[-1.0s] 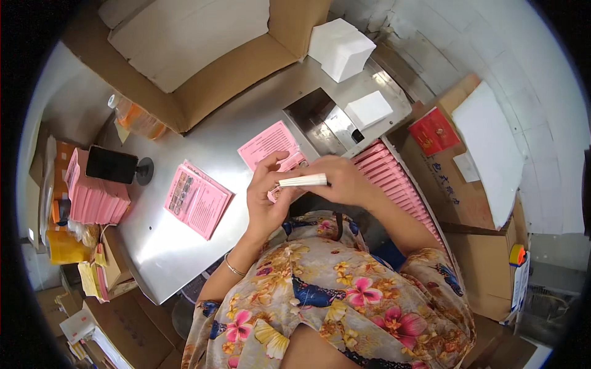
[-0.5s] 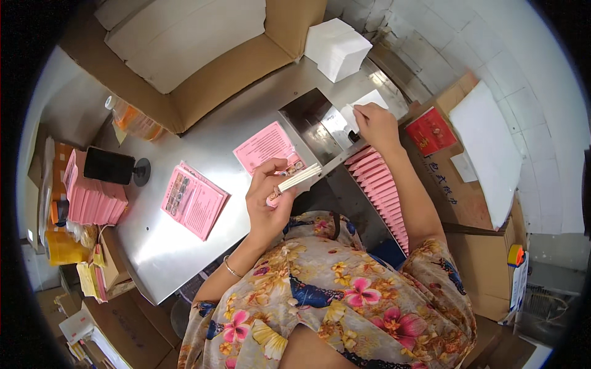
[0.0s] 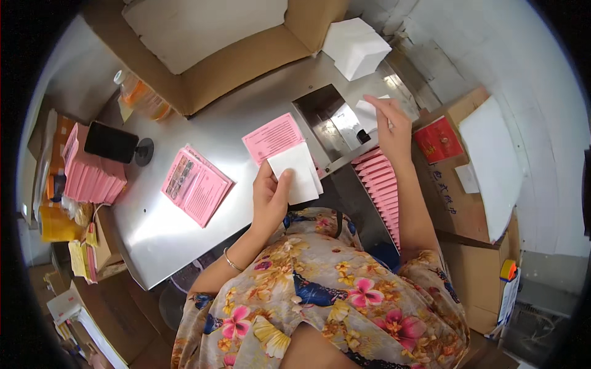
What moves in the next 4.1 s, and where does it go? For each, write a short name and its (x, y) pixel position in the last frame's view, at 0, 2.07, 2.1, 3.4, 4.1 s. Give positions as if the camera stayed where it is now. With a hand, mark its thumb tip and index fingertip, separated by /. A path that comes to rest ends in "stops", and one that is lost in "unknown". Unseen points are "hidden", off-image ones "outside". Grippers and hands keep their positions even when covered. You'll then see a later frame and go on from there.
pink printed tissue sleeve: (196, 186) (196, 186) (196, 186) (201, 162) (285, 151)
folded white tissue bundle: hidden hidden hidden (376, 112) (304, 182)
left hand: (290, 169)/(291, 154) (299, 175)/(288, 144) (298, 173)/(287, 140) (209, 174)/(206, 171) (288, 177)/(283, 150)
right hand: (376, 111)/(366, 98) (297, 151)/(292, 144) (293, 149)/(289, 143) (377, 115)/(374, 101) (312, 176)/(296, 169)

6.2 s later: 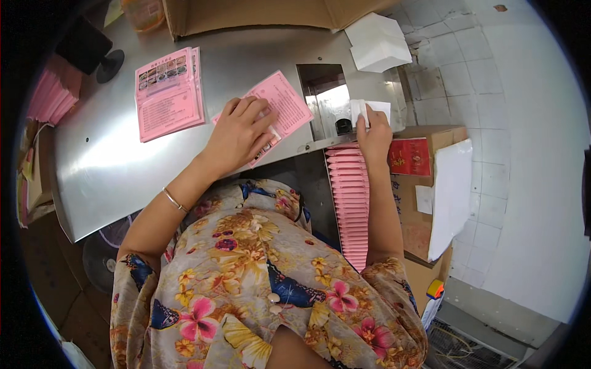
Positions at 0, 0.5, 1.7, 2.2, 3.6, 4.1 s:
pink printed tissue sleeve: (265, 120) (262, 136) (272, 97) hidden hidden hidden
pink printed tissue sleeve: (168, 94) (168, 94) (168, 94) (168, 94) (263, 123) (257, 105)
folded white tissue bundle: (362, 114) (383, 103) hidden hidden hidden hidden
folded white tissue bundle: hidden hidden (372, 112) (372, 112) (265, 148) hidden
left hand: (269, 133)/(275, 114) (260, 149)/(256, 137) (276, 143)/(283, 98) (253, 138)/(257, 117) (252, 149)/(263, 112) (265, 131)/(272, 96)
right hand: (361, 116)/(365, 105) (379, 107)/(383, 98) (276, 115)/(270, 104) (343, 113)/(347, 98) (274, 146)/(262, 131) (275, 121)/(262, 104)

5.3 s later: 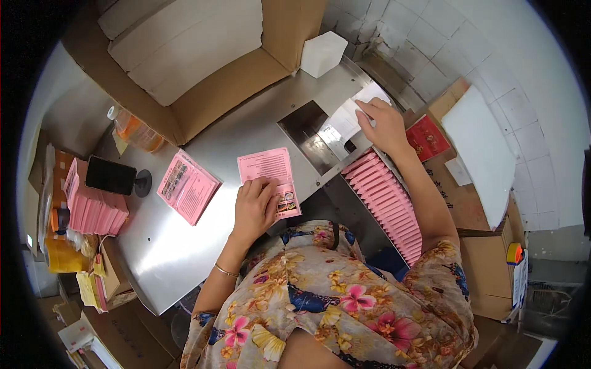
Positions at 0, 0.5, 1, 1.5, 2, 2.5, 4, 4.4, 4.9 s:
pink printed tissue sleeve: (269, 184) (269, 184) (269, 184) (269, 184) (273, 190) (280, 175) (327, 138) hidden hidden
pink printed tissue sleeve: (187, 187) (187, 187) (187, 187) (187, 187) (187, 187) (187, 187) (185, 186) (252, 179) (279, 177)
stack of white tissues: (360, 111) (358, 113) (356, 112) (347, 112) stops
folded white tissue bundle: hidden hidden hidden (363, 101) (335, 126) (299, 181) hidden hidden hidden
folded white tissue bundle: hidden hidden hidden hidden hidden hidden hidden (360, 110) (314, 175)
right hand: (358, 115)/(358, 104) (359, 113)/(355, 106) (354, 118)/(354, 104) (364, 109)/(360, 92) (346, 134)/(332, 108) (308, 184)/(286, 183) (359, 111)/(356, 98) (361, 113)/(356, 100) (320, 173)/(308, 159)

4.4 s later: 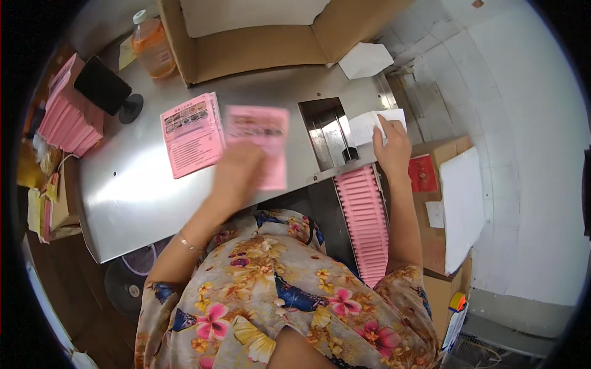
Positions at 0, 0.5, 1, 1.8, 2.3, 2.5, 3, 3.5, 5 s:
pink printed tissue sleeve: (257, 148) (281, 157) (277, 139) (274, 166) (276, 166) (277, 166) (285, 142) (314, 138) hidden
pink printed tissue sleeve: (191, 136) (191, 136) (191, 136) (191, 136) (191, 136) (191, 136) (191, 136) (191, 132) (282, 155)
folded white tissue bundle: (380, 127) (316, 168) hidden hidden hidden hidden hidden hidden hidden
left hand: (252, 164)/(253, 160) (269, 176)/(272, 150) (281, 161)/(281, 126) (263, 183)/(268, 167) (265, 186)/(270, 170) (268, 183)/(268, 161) (291, 170)/(296, 131) (198, 143)/(194, 122) (271, 173)/(273, 146)
right hand: (380, 129)/(380, 117) (322, 168)/(318, 151) (295, 153)/(282, 142) (380, 124)/(386, 111) (376, 126)/(378, 116) (388, 125)/(390, 110) (287, 149)/(277, 134) (323, 145)/(321, 140) (322, 162)/(314, 146)

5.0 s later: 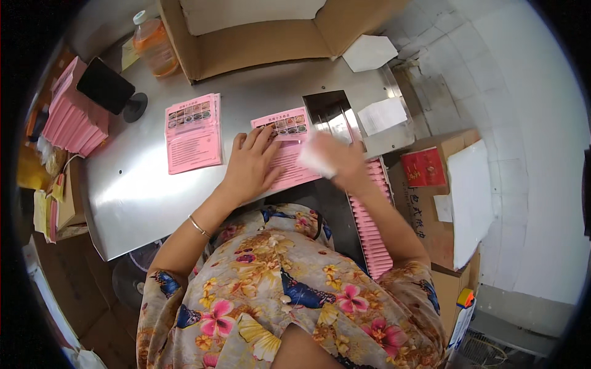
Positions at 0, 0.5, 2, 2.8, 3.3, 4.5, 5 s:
pink printed tissue sleeve: (286, 149) (273, 133) (276, 158) (281, 126) (325, 134) hidden hidden
pink printed tissue sleeve: (193, 134) (193, 134) (193, 134) (193, 134) (191, 130) (271, 162) (273, 135)
folded white tissue bundle: hidden hidden hidden hidden hidden (393, 122) (345, 128)
left hand: (276, 168)/(278, 140) (288, 157)/(288, 121) (265, 176)/(271, 160) (294, 164)/(300, 126) (190, 146)/(191, 131) (257, 175)/(265, 159) (290, 168)/(299, 131)
right hand: (327, 155)/(319, 139) (286, 147)/(272, 132) (378, 123)/(378, 111) (278, 138)/(274, 129) (331, 141)/(329, 132) (382, 126)/(388, 108) (280, 154)/(266, 134)

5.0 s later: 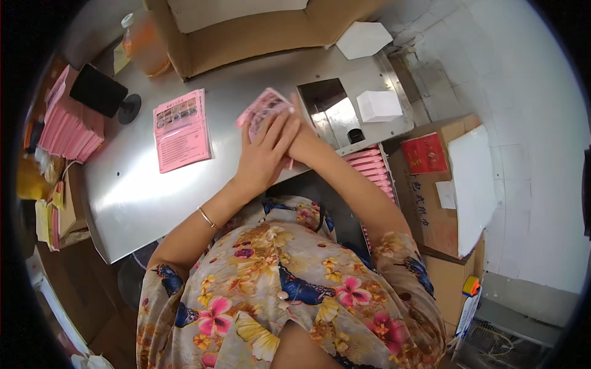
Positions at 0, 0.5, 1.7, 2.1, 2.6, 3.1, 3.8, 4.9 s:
pink printed tissue sleeve: (270, 127) (286, 128) (276, 123) (325, 117) (341, 123) hidden hidden hidden
pink printed tissue sleeve: (181, 131) (181, 131) (181, 131) (181, 131) (225, 132) (228, 136) (284, 145) (281, 144)
thin stack of pink sleeves: (182, 131) (182, 131) (182, 131) (182, 131) (204, 128) (189, 140) stops
folded white tissue bundle: (342, 117) (287, 129) hidden hidden hidden hidden hidden hidden
folded white tissue bundle: hidden hidden hidden hidden hidden (367, 111) (331, 150) hidden
left hand: (288, 159)/(295, 122) (286, 149)/(285, 134) (291, 152)/(296, 112) (218, 159)/(217, 129) (226, 146)/(226, 135) (237, 152)/(238, 146) (279, 159)/(277, 133) (292, 152)/(287, 142)
right hand: (277, 146)/(263, 127) (372, 109)/(373, 98) (280, 139)/(267, 124) (328, 124)/(326, 117) (371, 112)/(378, 98) (370, 112)/(370, 104) (334, 148)/(329, 129) (366, 118)/(369, 108)

